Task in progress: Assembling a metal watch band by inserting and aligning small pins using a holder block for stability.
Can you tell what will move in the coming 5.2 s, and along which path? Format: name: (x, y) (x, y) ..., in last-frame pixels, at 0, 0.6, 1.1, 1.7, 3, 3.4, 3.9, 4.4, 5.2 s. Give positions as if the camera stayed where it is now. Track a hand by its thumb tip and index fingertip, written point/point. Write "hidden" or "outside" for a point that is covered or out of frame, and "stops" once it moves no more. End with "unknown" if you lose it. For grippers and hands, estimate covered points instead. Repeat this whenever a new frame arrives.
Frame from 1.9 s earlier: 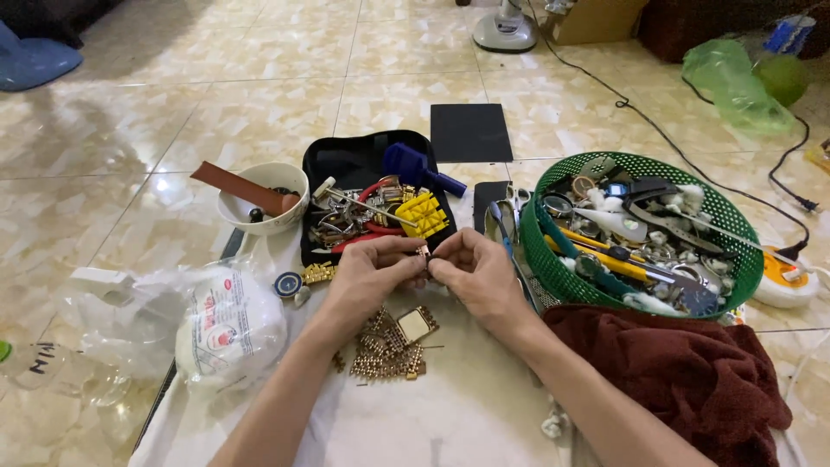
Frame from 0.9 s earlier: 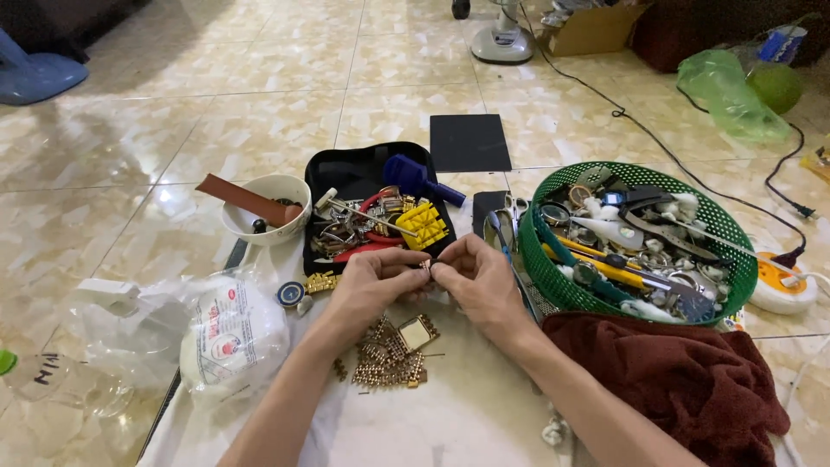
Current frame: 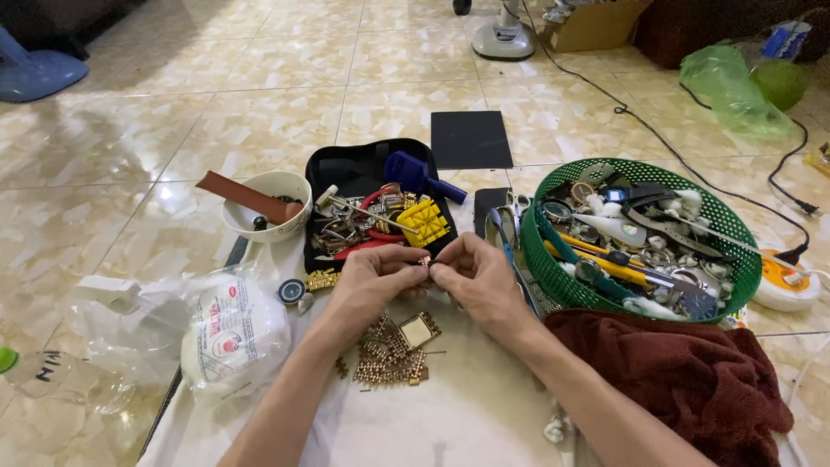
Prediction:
left hand: (426, 273)/(429, 254) (424, 269)/(425, 251) (425, 273)/(429, 253) (428, 275)/(429, 257) (426, 270)/(428, 254) (427, 273)/(427, 256) (426, 273)/(428, 255) (424, 268)/(427, 251) (415, 260)/(421, 245)

